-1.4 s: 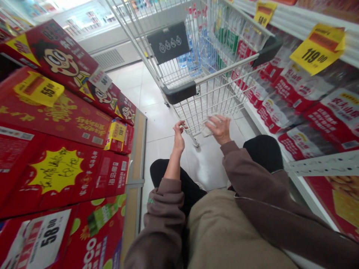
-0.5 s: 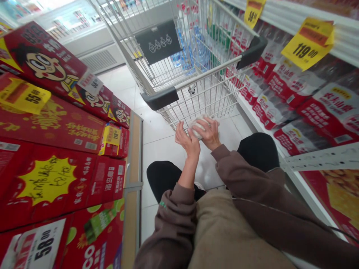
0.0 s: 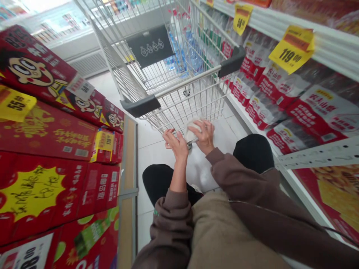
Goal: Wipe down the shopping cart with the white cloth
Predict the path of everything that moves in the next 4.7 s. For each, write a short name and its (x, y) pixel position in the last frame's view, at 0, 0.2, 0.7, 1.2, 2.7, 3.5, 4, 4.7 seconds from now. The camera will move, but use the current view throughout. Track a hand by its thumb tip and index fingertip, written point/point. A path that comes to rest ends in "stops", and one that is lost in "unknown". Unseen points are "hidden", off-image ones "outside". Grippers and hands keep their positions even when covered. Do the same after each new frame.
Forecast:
metal shopping cart: (170, 67) (169, 69) (169, 68) (169, 67) (168, 68) (167, 66) (158, 69) (145, 62)
white cloth: (194, 131) (200, 130) (209, 125) (210, 125) (223, 113) (225, 98) (208, 68) (188, 82)
left hand: (179, 132)/(176, 129) (181, 135)/(174, 129) (179, 134)/(178, 127) (179, 134)/(177, 127) (181, 133)/(182, 126) (181, 133)/(181, 126) (178, 134)/(181, 127) (110, 116)/(119, 106)
right hand: (194, 131)/(189, 128) (198, 128)/(195, 126) (208, 126)/(205, 122) (214, 125)/(212, 118) (223, 116)/(223, 108) (224, 104)/(225, 93) (208, 83)/(202, 61) (198, 86)/(184, 68)

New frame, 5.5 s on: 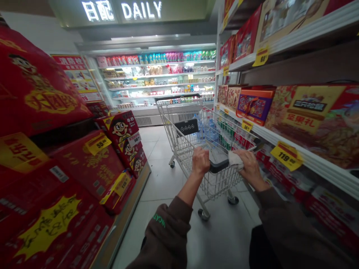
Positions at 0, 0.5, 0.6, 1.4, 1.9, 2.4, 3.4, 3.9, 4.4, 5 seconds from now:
metal shopping cart: (199, 143) (203, 149) (204, 149) (185, 145) (178, 147) (177, 148) (179, 151) (182, 151) (187, 155) (179, 156)
white cloth: (236, 158) (255, 156) (254, 156) (249, 160) (246, 163) (243, 168) (254, 157) (226, 155) (264, 155) (221, 158)
left hand: (207, 150)/(209, 161) (234, 155)/(230, 164) (237, 156)/(232, 164) (211, 159)/(208, 159) (211, 159)/(207, 161) (213, 158)/(209, 158) (184, 143)/(181, 146) (199, 147)/(194, 151) (172, 151)/(168, 154) (153, 157)/(154, 153)
right hand: (236, 162)/(231, 153) (253, 159)/(248, 152) (253, 157)/(248, 151) (250, 160)/(244, 152) (245, 166)/(237, 161) (247, 169)/(237, 161) (248, 154)/(244, 151) (224, 153)/(219, 146) (253, 152)/(251, 147) (216, 155)/(212, 151)

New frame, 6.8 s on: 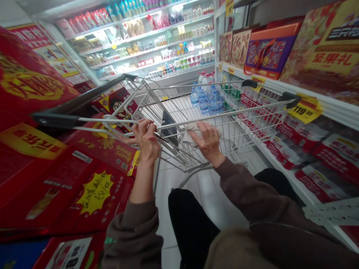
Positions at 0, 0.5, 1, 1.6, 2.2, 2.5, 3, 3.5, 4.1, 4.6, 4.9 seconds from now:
metal shopping cart: (188, 125) (190, 123) (194, 120) (211, 115) (213, 116) (210, 114) (213, 116) (206, 118) (201, 119) (200, 118) (199, 121)
white cloth: (195, 136) (193, 136) (249, 121) (264, 118) (280, 117) (248, 122) (289, 122) (251, 132) (242, 135) (243, 130) (254, 129)
left hand: (151, 140)/(160, 131) (176, 138)/(180, 119) (180, 124)/(186, 122) (224, 117)/(222, 113) (216, 120)/(214, 114) (214, 115)/(208, 113) (216, 126)/(210, 112) (241, 137)/(238, 126) (234, 140)/(227, 130) (220, 141)/(210, 131) (225, 145)/(216, 134)
right hand: (195, 136)/(188, 131) (187, 141)/(181, 135) (246, 120)/(244, 116) (268, 116)/(262, 113) (283, 119)/(278, 112) (252, 124)/(249, 116) (291, 124)/(292, 117) (252, 132)/(248, 128) (245, 135)/(241, 130) (243, 131)/(241, 125) (253, 130)/(252, 126)

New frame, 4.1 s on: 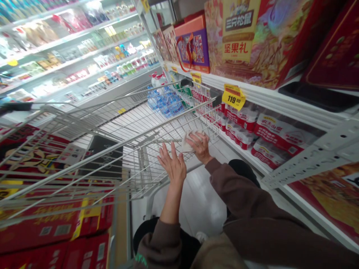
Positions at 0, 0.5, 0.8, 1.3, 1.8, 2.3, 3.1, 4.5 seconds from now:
metal shopping cart: (132, 144) (129, 144) (128, 148) (125, 152) (123, 151) (119, 151) (115, 157) (101, 166)
white cloth: (190, 142) (187, 138) (198, 134) (173, 154) (158, 159) (167, 150) (142, 158) (123, 182)
left hand: (181, 153)/(172, 143) (161, 163)/(153, 152) (167, 167)/(161, 153) (137, 178)/(122, 168) (138, 183)/(126, 170) (136, 189)/(127, 171) (126, 193)/(120, 174) (88, 220)/(85, 197)
right hand: (193, 141)/(188, 137) (187, 139)/(184, 133) (197, 135)/(196, 130) (174, 154)/(168, 150) (161, 160)/(158, 152) (169, 155)/(164, 151) (146, 164)/(136, 163) (115, 189)/(111, 187)

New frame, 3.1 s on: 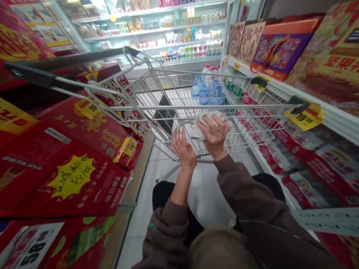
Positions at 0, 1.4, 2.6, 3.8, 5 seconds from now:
metal shopping cart: (190, 114) (179, 115) (171, 116) (179, 114) (182, 114)
white cloth: (205, 125) (182, 136) (159, 128) (167, 139) (183, 151)
left hand: (188, 144)/(182, 129) (158, 147)/(154, 132) (115, 155)/(136, 134) (127, 146)/(144, 130) (146, 150)/(161, 140)
right hand: (205, 131)/(199, 127) (175, 138)/(171, 135) (147, 142)/(141, 137) (154, 155)/(151, 153) (174, 158)/(171, 158)

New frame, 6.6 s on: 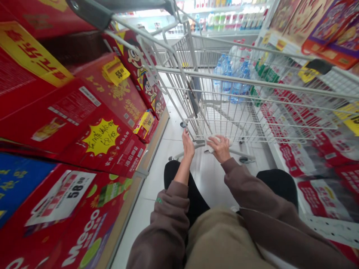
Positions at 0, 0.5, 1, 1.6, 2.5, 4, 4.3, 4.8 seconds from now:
metal shopping cart: (218, 91) (223, 93) (224, 90) (231, 88) (235, 91) (232, 93) (233, 94) (231, 91)
white cloth: (214, 143) (224, 140) (224, 130) (230, 131) (237, 142) (248, 121) (248, 132) (243, 130)
left hand: (183, 132)/(186, 127) (201, 121)/(203, 116) (200, 123)/(202, 117) (216, 127)/(214, 116) (225, 123)/(225, 118) (218, 125)/(219, 121) (220, 127)/(218, 119) (231, 127)/(231, 121)
right hand: (211, 141)/(206, 140) (220, 139)/(216, 139) (220, 132)/(215, 130) (222, 132)/(219, 131) (234, 138)/(227, 137) (245, 127)/(239, 123) (242, 134)/(237, 131) (236, 136)/(232, 133)

